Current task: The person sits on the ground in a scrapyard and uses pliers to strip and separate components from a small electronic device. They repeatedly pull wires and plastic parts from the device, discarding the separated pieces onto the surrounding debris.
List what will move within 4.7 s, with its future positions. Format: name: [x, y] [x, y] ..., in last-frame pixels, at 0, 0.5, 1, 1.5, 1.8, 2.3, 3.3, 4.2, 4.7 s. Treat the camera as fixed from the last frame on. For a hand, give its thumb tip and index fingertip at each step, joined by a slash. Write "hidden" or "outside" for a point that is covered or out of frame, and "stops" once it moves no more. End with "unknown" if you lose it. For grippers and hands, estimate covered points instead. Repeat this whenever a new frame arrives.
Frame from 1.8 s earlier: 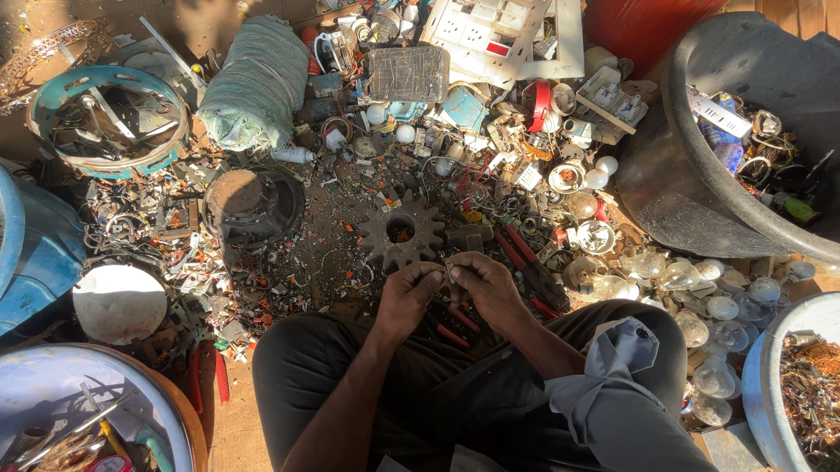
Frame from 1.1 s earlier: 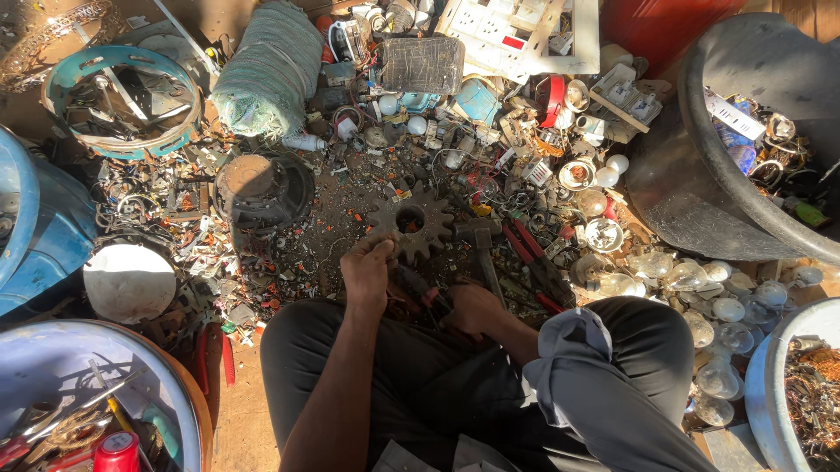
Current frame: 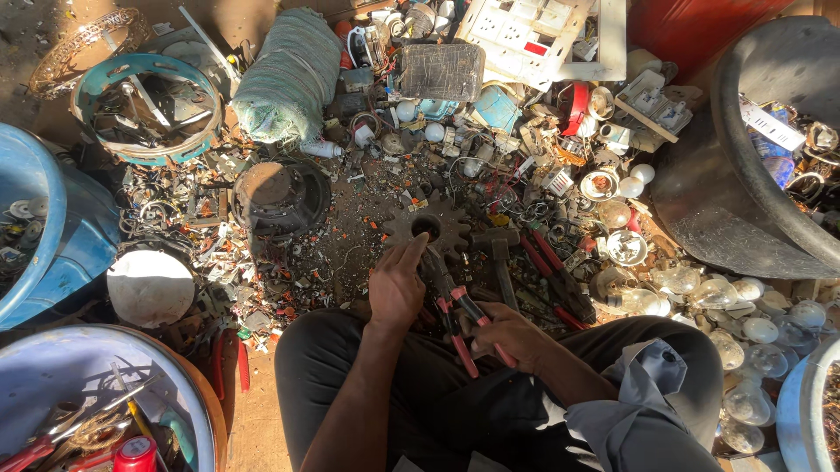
red and black handled pliers: [454, 304] [452, 294] [453, 294] [455, 293] [454, 293] [455, 293] [441, 289] [444, 304] [421, 343]
small electronic component: [420, 256] [415, 251] [417, 257] [415, 266] [413, 266] [416, 266] [406, 256] [409, 262] [366, 255]
left hand: [405, 268]/[421, 235] [407, 254]/[411, 239] [416, 259]/[421, 252] [421, 263]/[429, 260] [420, 261]/[427, 256] [421, 262]/[428, 255] [415, 245]/[428, 254] [405, 256]/[418, 254] [343, 236]/[356, 237]
right hand: [477, 342]/[468, 331] [473, 344]/[464, 330] [471, 340]/[466, 332] [463, 335]/[463, 331] [461, 333]/[458, 325] [455, 322]/[456, 302] [441, 317]/[454, 321] [448, 332]/[444, 334] [435, 363]/[429, 332]

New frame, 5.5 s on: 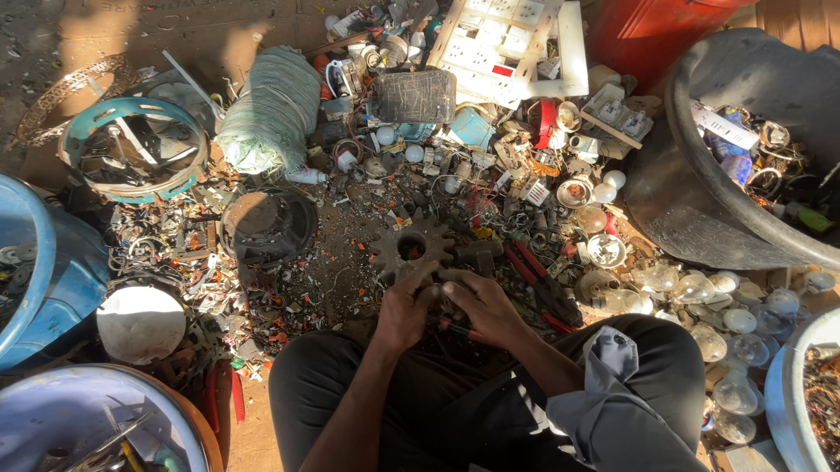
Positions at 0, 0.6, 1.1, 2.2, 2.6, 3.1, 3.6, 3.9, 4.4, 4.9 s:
small electronic component: [437, 282] [442, 290] [433, 291] [462, 284] [464, 285] [410, 272] [373, 256] [377, 256] [376, 261] [382, 256]
left hand: [433, 289]/[432, 266] [431, 280]/[434, 265] [429, 271]/[424, 259] [456, 290]/[463, 285] [459, 294]/[465, 296] [412, 271]/[414, 270] [366, 246]/[370, 244] [366, 244]/[372, 244] [367, 249]/[372, 244] [371, 255]/[375, 250]
right hand: [449, 289]/[442, 280] [459, 296]/[439, 284] [440, 297]/[446, 318] [472, 294]/[463, 289] [476, 282]/[467, 286] [467, 273]/[461, 272] [440, 241]/[436, 231] [432, 247]/[427, 237] [432, 246]/[421, 239] [431, 250]/[429, 241]

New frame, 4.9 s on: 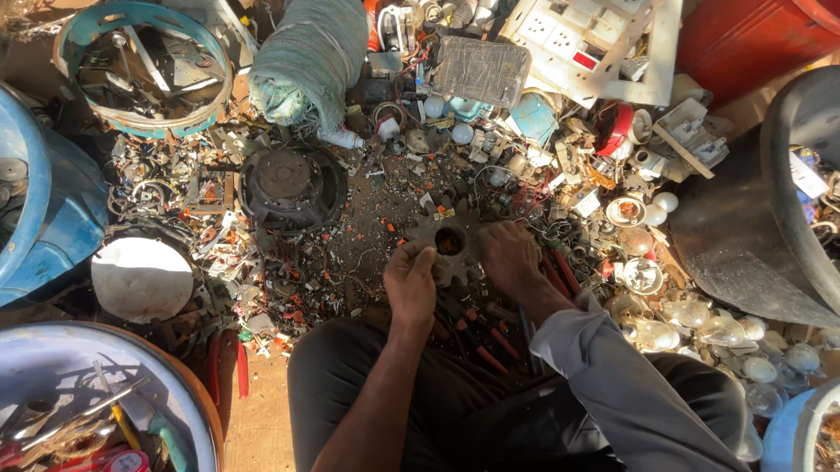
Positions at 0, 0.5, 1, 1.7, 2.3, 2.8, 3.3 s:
small electronic component: [432, 260] [529, 309] [540, 366] [520, 392] [520, 403] [515, 389] [505, 390]
left hand: [422, 257]/[425, 251] [514, 305]/[526, 300] [540, 369]/[545, 367] [517, 393]/[531, 393] [525, 410]/[537, 407] [513, 403]/[522, 390] [503, 401]/[513, 390]
right hand: [481, 259]/[480, 250] [544, 310]/[535, 307] [546, 363]/[531, 359] [529, 381]/[518, 380] [529, 383]/[518, 378] [526, 381]/[513, 378] [514, 381]/[500, 386]

